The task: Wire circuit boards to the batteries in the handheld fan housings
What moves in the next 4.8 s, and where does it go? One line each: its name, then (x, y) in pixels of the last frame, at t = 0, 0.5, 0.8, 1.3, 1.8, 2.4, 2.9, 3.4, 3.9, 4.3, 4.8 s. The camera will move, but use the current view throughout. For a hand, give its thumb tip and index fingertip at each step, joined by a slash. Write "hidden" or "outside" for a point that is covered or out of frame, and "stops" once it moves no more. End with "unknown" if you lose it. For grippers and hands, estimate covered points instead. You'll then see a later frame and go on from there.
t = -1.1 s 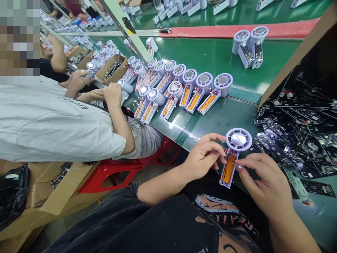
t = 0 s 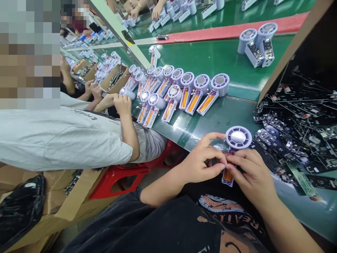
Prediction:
lavender handheld fan housing with orange battery: (235, 150) (235, 150) (235, 150) (236, 150) (236, 151) (235, 150) (237, 151) (236, 154) (235, 153) (229, 155) (231, 153)
narrow black circuit board: (215, 161) (216, 161) (221, 164) (220, 157) (222, 167) (223, 164) (224, 168) (220, 165) (244, 168) (240, 173) (241, 173)
left hand: (225, 167)/(224, 167) (223, 164)/(223, 165) (226, 165)/(228, 167) (223, 161)/(228, 156) (229, 169)/(236, 163) (229, 166)/(237, 161) (230, 169)/(240, 166) (221, 165)/(228, 148) (222, 164)/(236, 151) (227, 159)/(231, 161) (227, 165)/(227, 158)
right hand: (227, 162)/(223, 160) (229, 162)/(226, 165) (236, 161)/(233, 166) (233, 165)/(231, 171) (236, 162)/(237, 168) (234, 162)/(237, 173) (238, 164)/(238, 170) (235, 172)/(240, 174) (240, 169)/(232, 174) (239, 179)/(228, 181) (242, 177)/(231, 177)

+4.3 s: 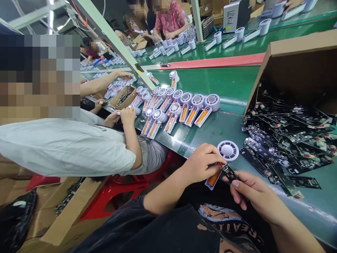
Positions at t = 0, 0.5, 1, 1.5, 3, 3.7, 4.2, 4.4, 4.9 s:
lavender handheld fan housing with orange battery: (222, 161) (224, 159) (224, 158) (225, 159) (223, 161) (223, 158) (227, 157) (231, 157) (232, 159)
narrow black circuit board: (232, 176) (232, 175) (227, 178) (225, 179) (228, 182) (236, 178) (242, 174) (244, 173) (248, 175)
left hand: (221, 164)/(225, 166) (221, 170)/(221, 164) (219, 170)/(225, 168) (219, 171)/(222, 168) (219, 169)/(221, 169) (218, 159)/(218, 158) (222, 167)/(224, 158) (228, 169)/(226, 163) (222, 165)/(232, 159)
right hand: (230, 179)/(223, 185) (232, 177)/(225, 181) (226, 179)/(230, 193) (222, 182)/(227, 194) (226, 184)/(215, 173) unknown

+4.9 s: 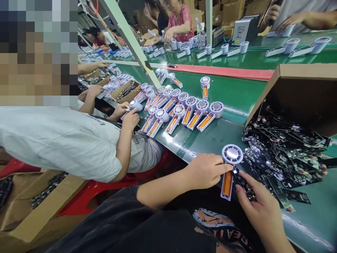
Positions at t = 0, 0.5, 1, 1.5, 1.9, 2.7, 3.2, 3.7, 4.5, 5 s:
lavender handheld fan housing with orange battery: (230, 167) (229, 167) (230, 169) (229, 172) (233, 175) (235, 174) (232, 174) stops
narrow black circuit board: (244, 184) (243, 184) (242, 186) (238, 180) (240, 178) (243, 178) (243, 178) (244, 178) (244, 179) (238, 180)
left hand: (220, 171)/(230, 167) (223, 172)/(226, 167) (226, 169)/(232, 157) (230, 180)/(231, 165) (232, 179)/(233, 171) (235, 179)/(235, 172) (235, 178)/(234, 172) (235, 178)/(234, 172) (234, 178)/(234, 171) (229, 180)/(233, 158)

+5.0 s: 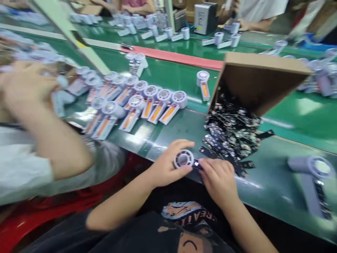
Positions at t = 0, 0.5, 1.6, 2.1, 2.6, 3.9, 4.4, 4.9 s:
lavender handheld fan housing with orange battery: (192, 162) (277, 194) hidden (313, 163) stops
narrow black circuit board: (201, 166) (290, 214) hidden hidden (302, 179) hidden hidden hidden
lavender handheld fan housing with orange battery: (203, 84) (203, 84) (203, 84) (179, 106) (155, 129) (163, 135) (175, 151) (198, 175)
narrow black circuit board: hidden hidden hidden hidden (253, 180) (222, 160) (220, 161) (220, 167)
left hand: (193, 168)/(196, 146) (194, 161)/(197, 163) (189, 90)/(195, 87) unknown
right hand: (202, 169)/(199, 162) (235, 145)/(225, 146) unknown

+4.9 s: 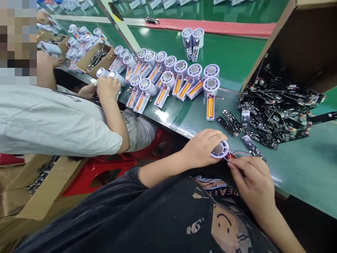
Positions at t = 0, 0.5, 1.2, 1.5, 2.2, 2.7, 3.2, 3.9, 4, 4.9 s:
lavender handheld fan housing with orange battery: (225, 153) (226, 151) (233, 156) (231, 150) (223, 145) (224, 143) (225, 136) (223, 138) stops
narrow black circuit board: (253, 148) (253, 148) (269, 146) (204, 141) (201, 139) (212, 135) (215, 130) (217, 129) (217, 129) (203, 138)
left hand: (223, 152)/(226, 142) (218, 149)/(230, 135) (267, 139)/(260, 145) (208, 144)/(203, 145) (204, 148)/(208, 145) (218, 146)/(219, 145) (221, 137)/(220, 137) (219, 139)/(221, 136) (219, 138)/(221, 139) (204, 144)/(202, 124)
right hand: (232, 164)/(227, 163) (239, 161)/(234, 161) (241, 159)/(235, 158) (241, 151)/(235, 152) (223, 147)/(223, 143) (223, 146)/(221, 147) (224, 138)/(220, 138) (222, 138)/(218, 138) (222, 138)/(218, 138) (223, 139)/(220, 142)

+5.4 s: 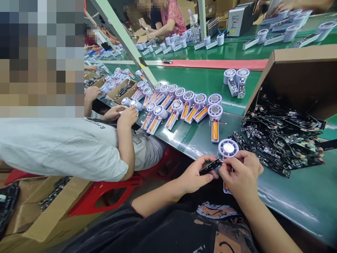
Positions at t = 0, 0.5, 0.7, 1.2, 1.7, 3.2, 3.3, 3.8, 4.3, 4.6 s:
narrow black circuit board: (211, 167) (214, 165) (214, 167) (210, 156) (206, 154) (216, 164) (217, 164) (213, 164) (218, 166) (219, 167)
left hand: (216, 178)/(215, 162) (216, 164)/(220, 158) (218, 166)/(220, 160) (225, 162)/(217, 154) (223, 160)/(213, 153) (219, 166)/(224, 162) (220, 166)/(225, 162) (218, 170)/(220, 158) (225, 173)/(231, 161) (228, 171)/(229, 166)
right hand: (226, 161)/(224, 165) (227, 161)/(225, 168) (225, 161)/(225, 169) (224, 160)/(224, 167) (222, 160)/(220, 160) (223, 161)/(220, 165) (223, 160)/(220, 164) (238, 171)/(238, 163) (237, 169)/(233, 167) (231, 171)/(228, 172)

